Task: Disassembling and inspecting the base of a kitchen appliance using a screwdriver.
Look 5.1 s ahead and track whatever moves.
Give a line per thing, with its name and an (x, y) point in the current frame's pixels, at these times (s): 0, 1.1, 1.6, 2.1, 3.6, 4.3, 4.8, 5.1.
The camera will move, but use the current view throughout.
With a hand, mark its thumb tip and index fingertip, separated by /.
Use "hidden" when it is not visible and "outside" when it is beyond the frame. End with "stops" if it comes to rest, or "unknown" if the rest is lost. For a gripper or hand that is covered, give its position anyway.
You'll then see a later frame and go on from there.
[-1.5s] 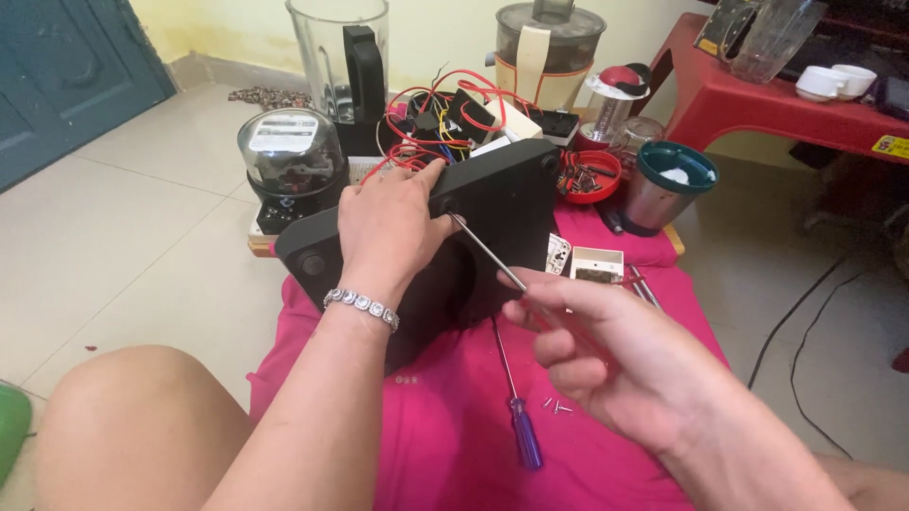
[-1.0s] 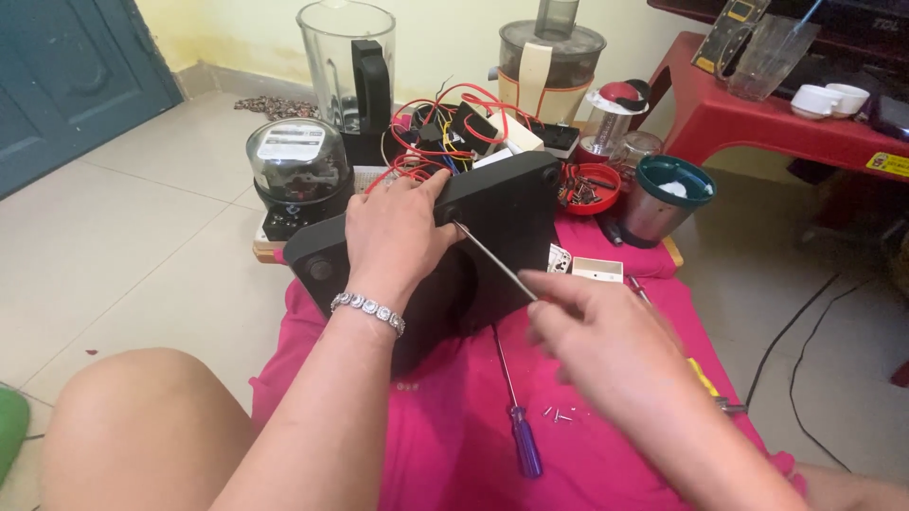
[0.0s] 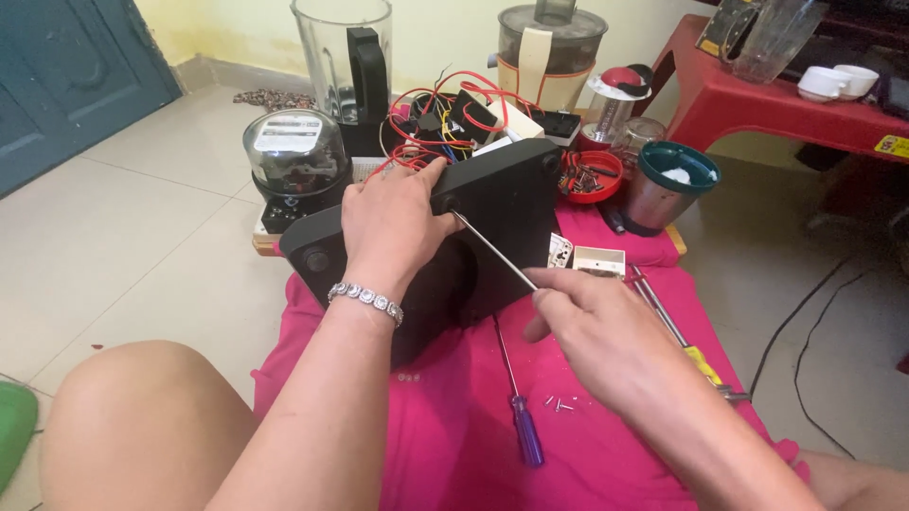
long screwdriver with clear red handle: (537, 290) (543, 289) (554, 279) (561, 283) (554, 286) (555, 286) (563, 279) (566, 283)
left hand: (453, 223)/(437, 162) (448, 225)/(436, 147) (449, 236)/(478, 227) (443, 236)/(469, 220) (443, 226)/(468, 212) stops
right hand: (555, 298)/(528, 283) (559, 300)/(541, 284) (574, 304)/(550, 280) (583, 306)/(565, 286) (571, 288)/(537, 276) (576, 293)/(549, 282) (586, 293)/(558, 278) (596, 298)/(562, 285)

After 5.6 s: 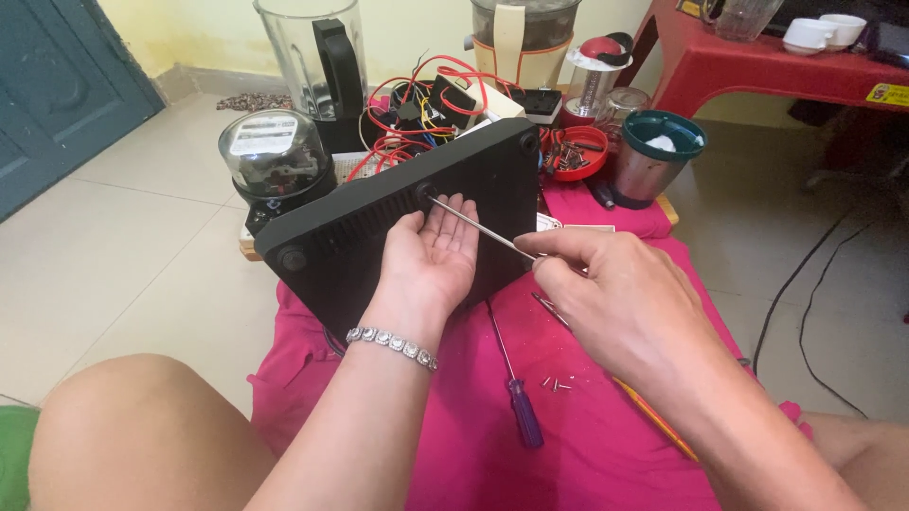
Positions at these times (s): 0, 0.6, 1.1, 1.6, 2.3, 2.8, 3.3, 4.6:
long screwdriver with clear red handle: (531, 257) (536, 259) (537, 260) (569, 279) (554, 265) (543, 254) (556, 268) (564, 249)
left hand: (418, 215)/(443, 196) (418, 215)/(441, 197) (418, 215)/(444, 197) (413, 199)/(443, 196) stops
right hand: (554, 268)/(525, 257) (557, 280)/(534, 260) (554, 277)/(533, 264) (589, 298)/(569, 282) (572, 281)/(549, 260) (563, 270)/(541, 254) (579, 286)/(553, 273) (594, 260)/(564, 255)

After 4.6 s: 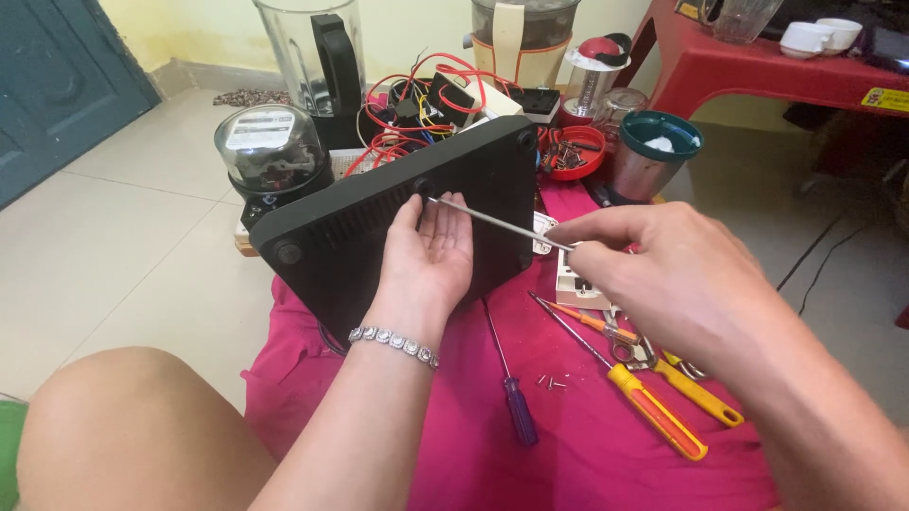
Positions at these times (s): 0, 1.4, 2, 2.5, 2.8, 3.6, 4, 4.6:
long screwdriver with clear red handle: (562, 247) (689, 395) (556, 394) (536, 383) (532, 382) (524, 380) (525, 386) (527, 387)
small silver screw: (430, 199) (551, 387) hidden hidden hidden hidden hidden hidden
left hand: (414, 199)/(433, 200) (502, 348)/(510, 339) (442, 328)/(442, 320) (440, 314)/(449, 312) (436, 303)/(451, 303) (435, 304)/(457, 309) (467, 307)/(476, 316) (467, 316)/(479, 315)
right hand: (592, 258)/(562, 253) (704, 419)/(685, 398) (567, 412)/(552, 389) (544, 400)/(531, 379) (540, 395)/(529, 377) (535, 385)/(514, 376) (523, 399)/(514, 372) (531, 411)/(539, 379)

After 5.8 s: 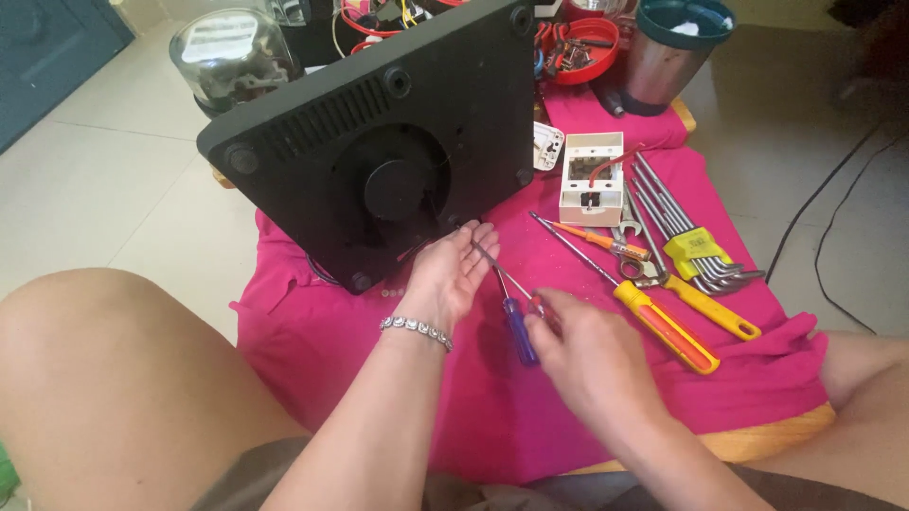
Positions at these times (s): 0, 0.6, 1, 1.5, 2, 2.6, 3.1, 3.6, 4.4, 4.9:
long screwdriver with clear red handle: (530, 297) (527, 296) (540, 289) (545, 291) (541, 290) (543, 290) (548, 294) (550, 290) (542, 288) (546, 307)
left hand: (462, 231)/(476, 224) (465, 229)/(478, 225) (468, 226)/(478, 222) (471, 226)/(477, 222) (467, 228)/(476, 221) (453, 239)/(465, 232) (453, 241)/(463, 233) (453, 240)/(465, 232) (478, 234)/(476, 230) (483, 227)/(485, 235)
right hand: (537, 326)/(542, 300) (544, 302)/(528, 296) (546, 298)/(539, 293) (536, 315)/(542, 273) (549, 299)/(535, 293) (554, 295)/(535, 300) (551, 317)/(534, 286) (559, 307)/(541, 287) (555, 295)/(545, 290) (537, 317)/(542, 307)

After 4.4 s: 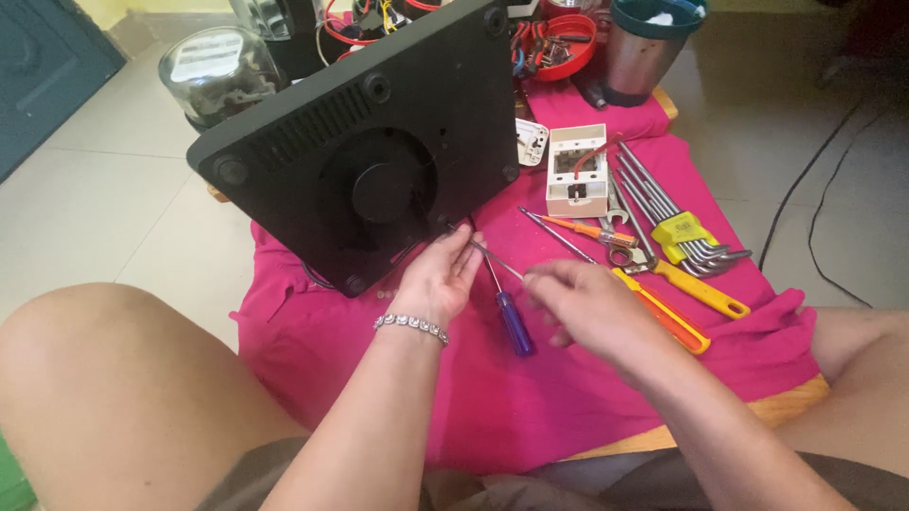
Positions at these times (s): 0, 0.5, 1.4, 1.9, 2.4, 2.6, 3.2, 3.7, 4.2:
long screwdriver with clear red handle: (524, 280) (529, 298) (547, 296) (635, 295) (630, 180) (619, 119) (603, 40) (595, 35) (581, 26)
small silver screw: hidden (451, 228) (450, 231) (490, 249) (531, 266) stops
left hand: (463, 233)/(462, 229) (468, 226)/(471, 233) (445, 235)/(459, 233) (524, 266)/(521, 264) (531, 201)/(523, 189) (530, 136)/(533, 131) (530, 20)/(546, 25) (525, 15)/(541, 21) (519, 9)/(535, 17)
right hand: (536, 284)/(528, 282) (519, 307)/(527, 299) (551, 313)/(546, 304) (645, 306)/(630, 303) (652, 191)/(626, 179) (635, 127)/(613, 123) (609, 19)/(594, 56) (601, 18)/(580, 53) (596, 17)/(565, 39)

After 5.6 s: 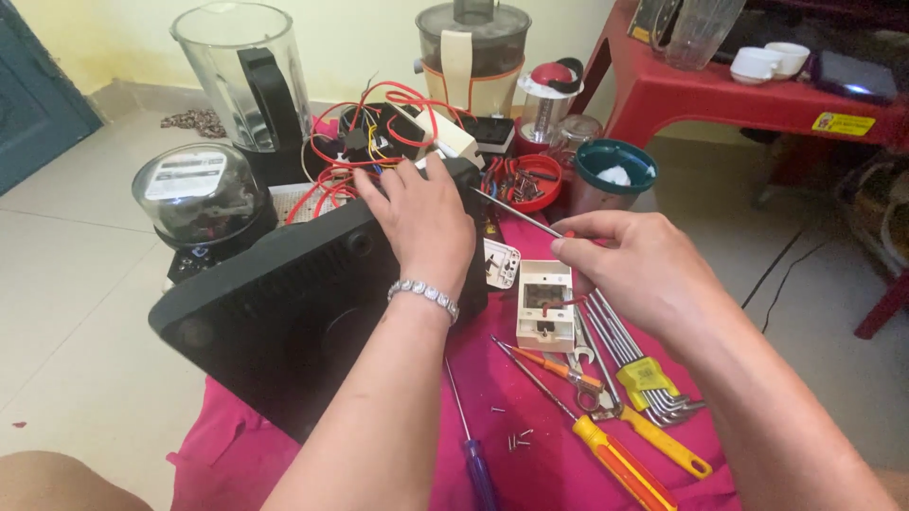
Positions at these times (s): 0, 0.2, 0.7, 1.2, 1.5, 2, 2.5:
long screwdriver with clear red handle: (560, 236) (555, 241) (564, 322) (571, 321) (553, 298) (552, 303) (545, 298)
black induction cooktop: (334, 298) (328, 296) (320, 319) (323, 316) (324, 318) (323, 319) (322, 327)
left hand: (456, 218)/(426, 159) (450, 223)/(434, 163) (459, 256)/(443, 188) (465, 253)/(449, 197) (463, 250)/(445, 196) stops
right hand: (557, 249)/(556, 237) (561, 248)/(556, 240) (588, 325)/(569, 345) (582, 309)/(572, 332) (577, 336)/(554, 295) (566, 340)/(551, 292) (572, 347)/(546, 296)

